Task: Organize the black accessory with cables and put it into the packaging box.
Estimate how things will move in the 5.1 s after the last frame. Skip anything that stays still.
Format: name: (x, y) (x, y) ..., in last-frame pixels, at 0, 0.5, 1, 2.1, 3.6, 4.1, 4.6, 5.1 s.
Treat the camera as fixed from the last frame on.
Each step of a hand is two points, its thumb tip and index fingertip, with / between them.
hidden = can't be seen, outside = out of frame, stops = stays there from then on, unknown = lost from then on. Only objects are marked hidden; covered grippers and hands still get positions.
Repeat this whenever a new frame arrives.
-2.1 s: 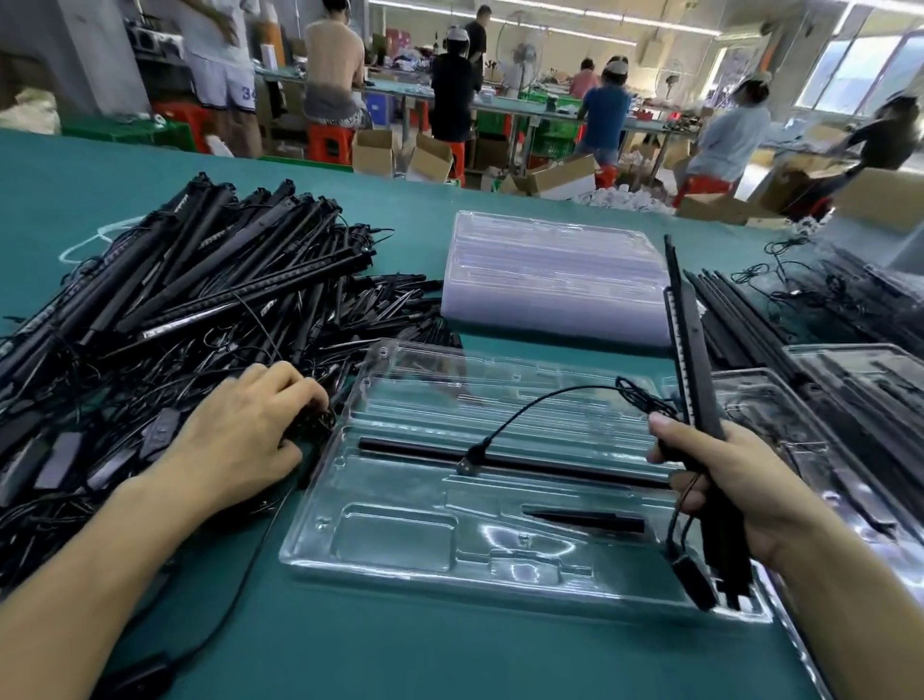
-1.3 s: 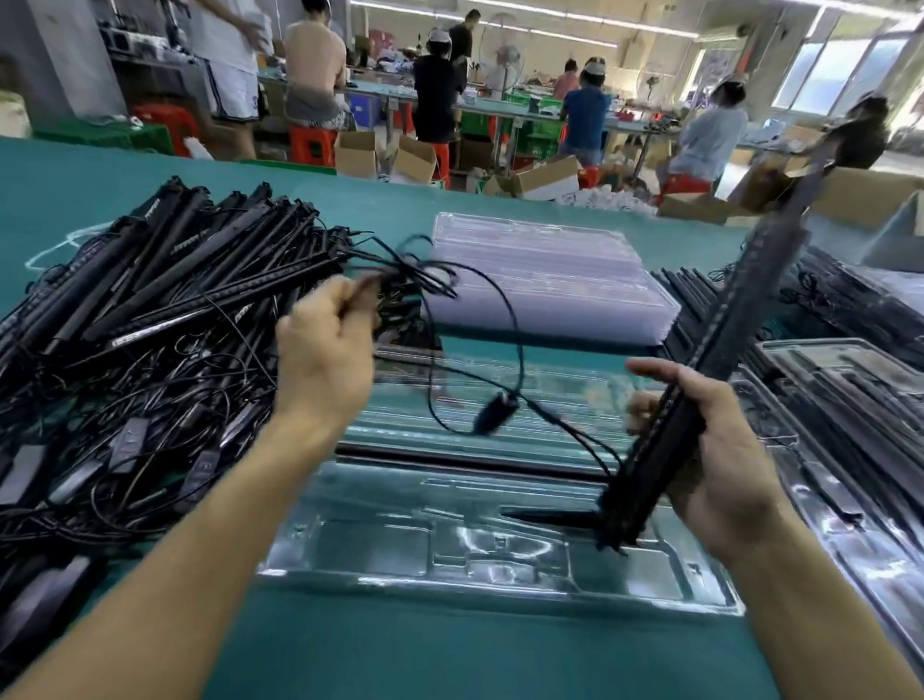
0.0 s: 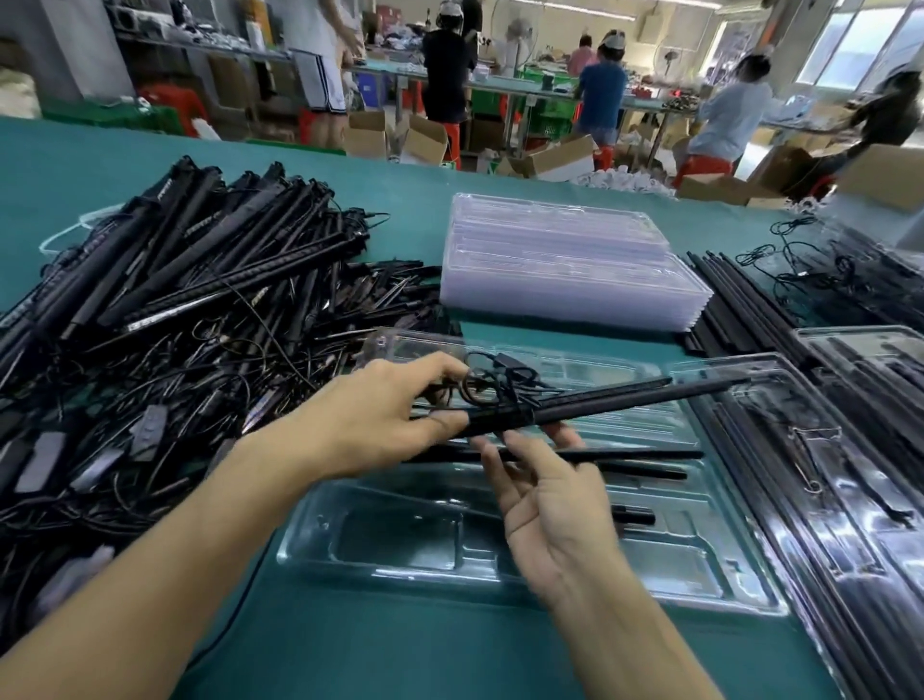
black LED light bar with cable: (563, 406) (550, 456) (543, 482) (540, 488) (541, 488) (515, 489) stops
left hand: (472, 421)/(476, 371) (433, 497)/(450, 435) (432, 456)/(452, 441) (433, 463)/(444, 450) (447, 493)/(451, 462) (397, 405)/(402, 416) (380, 378)/(390, 377) (378, 365)/(383, 325)
right hand: (497, 434)/(537, 422) (681, 457)/(686, 452) (639, 522)/(641, 501) (622, 539)/(611, 528) (608, 540)/(599, 534) (599, 532)/(581, 529) (500, 504)/(476, 464) (526, 505)/(477, 479)

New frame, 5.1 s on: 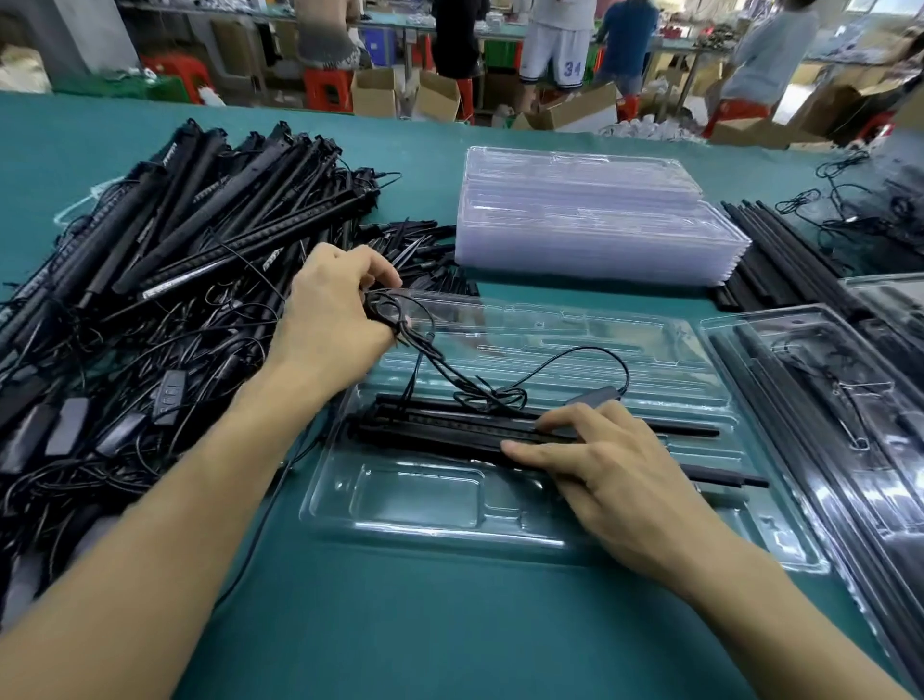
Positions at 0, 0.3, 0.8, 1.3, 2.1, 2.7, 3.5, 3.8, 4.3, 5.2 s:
left hand: (393, 325)/(397, 282) (365, 371)/(356, 348) (402, 419)/(377, 402) (391, 426)/(382, 409) (424, 448)/(414, 417) (450, 439)/(449, 418) (458, 440)/(446, 420) (460, 446)/(444, 421) (428, 363)/(422, 381) (432, 436)/(431, 410)
right hand: (550, 465)/(498, 439) (563, 467)/(510, 444) (550, 459)/(498, 441) (630, 438)/(617, 427) (669, 460)/(653, 448) (652, 488)/(640, 480) (650, 482)/(629, 474) (648, 490)/(626, 478) (648, 493)/(629, 482) (664, 456)/(639, 440)

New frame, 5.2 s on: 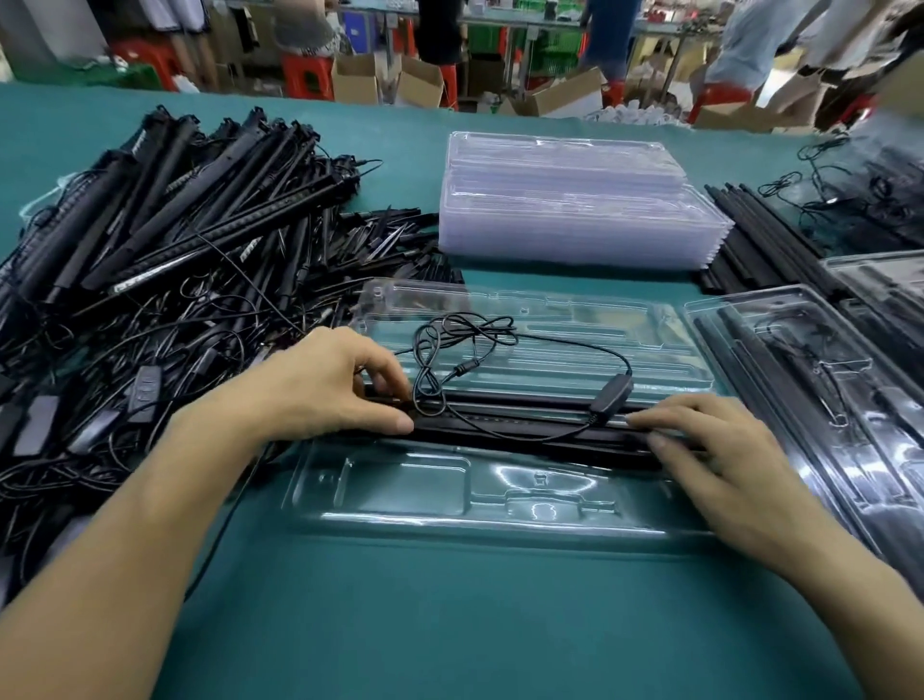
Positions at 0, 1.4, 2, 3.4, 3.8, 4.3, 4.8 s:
left hand: (417, 425)/(415, 398) (438, 432)/(437, 408) (439, 429)/(437, 405) (380, 253)/(377, 246) (272, 296)/(246, 294) (544, 455)/(529, 431) (558, 511)/(553, 488)
right hand: (650, 438)/(625, 422) (645, 431)/(630, 417) (634, 408)/(601, 351) (790, 424)/(857, 390) (682, 572)/(681, 562) (590, 459)/(625, 463) (652, 479)/(659, 497)

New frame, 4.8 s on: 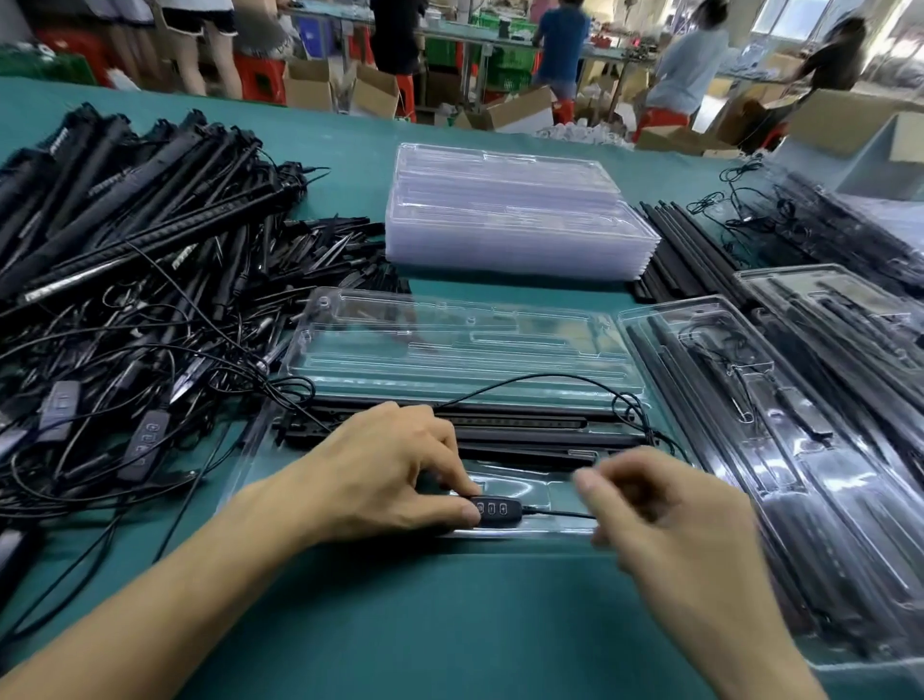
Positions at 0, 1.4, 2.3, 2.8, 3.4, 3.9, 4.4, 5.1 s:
left hand: (489, 513)/(487, 491) (477, 515)/(458, 518) (463, 402)/(470, 383) (556, 461)/(535, 374) (591, 526)/(561, 446) (568, 479)/(559, 443) (547, 474)/(537, 435) (527, 474)/(519, 450)
right hand: (574, 479)/(580, 494) (489, 509)/(492, 509) (646, 396)/(638, 359) (644, 424)/(671, 419) (628, 476)/(639, 464) (628, 495)/(635, 449) (607, 505)/(600, 447) (621, 554)/(605, 452)

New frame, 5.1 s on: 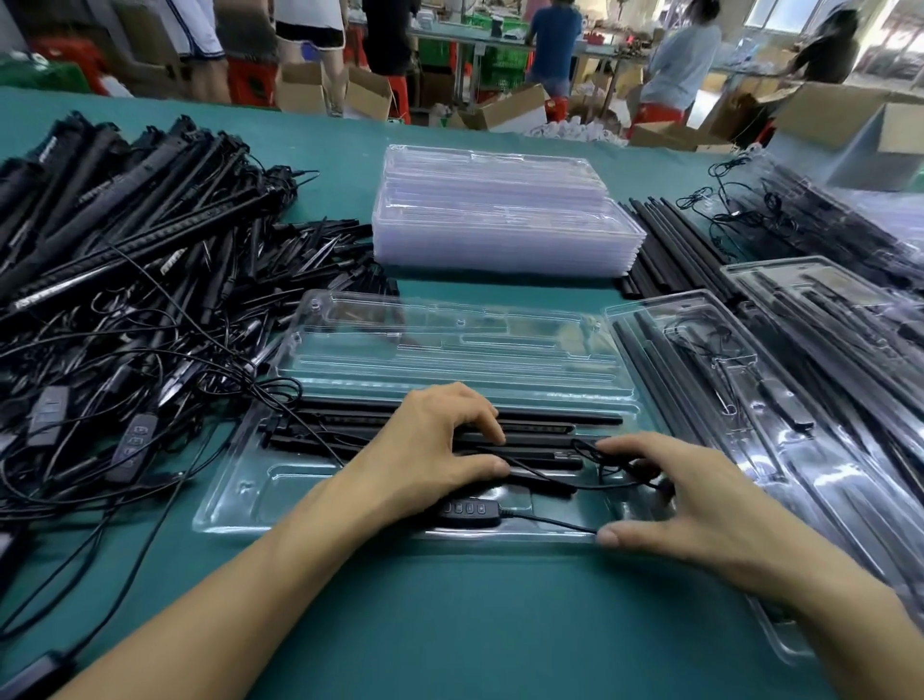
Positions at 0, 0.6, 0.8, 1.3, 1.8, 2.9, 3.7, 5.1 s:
left hand: (510, 469)/(502, 445) (533, 505)/(526, 495) (535, 494)/(515, 491) (542, 483)/(570, 483) (565, 499)/(546, 498) (562, 505)/(556, 492) (487, 472)/(482, 469) (318, 448)/(252, 473)
right hand: (600, 545)/(586, 445) (612, 505)/(587, 493) (606, 500)/(605, 482) (594, 508)/(592, 471) (606, 505)/(594, 497) (593, 520)/(592, 486) (543, 494)/(600, 533) (544, 499)/(521, 489)

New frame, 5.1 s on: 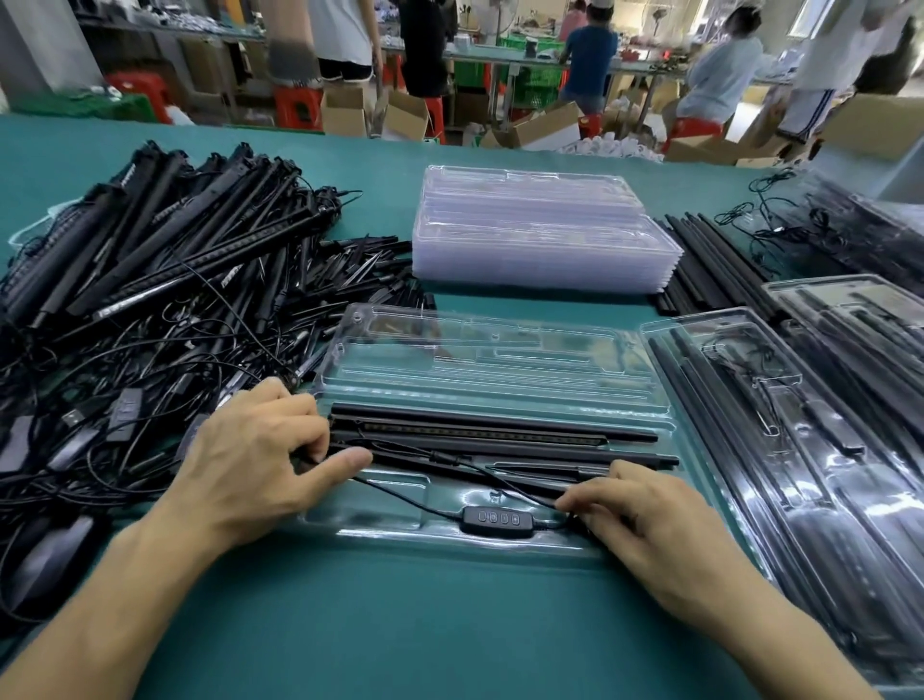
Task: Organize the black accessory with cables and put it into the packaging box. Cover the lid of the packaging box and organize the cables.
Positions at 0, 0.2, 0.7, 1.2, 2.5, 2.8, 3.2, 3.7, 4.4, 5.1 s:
black LED light bar with cable: (484, 452) (486, 450) (488, 452) (488, 450) (488, 446) (489, 442) (481, 433) (487, 424) (483, 431) (483, 431)
clear plastic clamshell box: (491, 430) (491, 430) (491, 430) (491, 430) (491, 430) (491, 424) (484, 415) (492, 397) (474, 444) (485, 448)
left hand: (364, 451)/(302, 473) (335, 441)/(282, 470) (297, 441)/(257, 457) (241, 435)/(231, 420) (596, 561)/(594, 514) (594, 545)/(598, 503) (587, 527)/(592, 486) (586, 515)/(590, 473) (609, 573)/(573, 568) (504, 461)/(467, 375)
right hand: (577, 513)/(555, 501) (579, 512)/(557, 495) (583, 514)/(557, 492) (583, 514)/(557, 492) (640, 508)/(629, 497) (666, 366)/(651, 353) (616, 326)/(628, 327) (725, 320)/(708, 357) (681, 464)/(684, 475) (677, 459)/(689, 478)

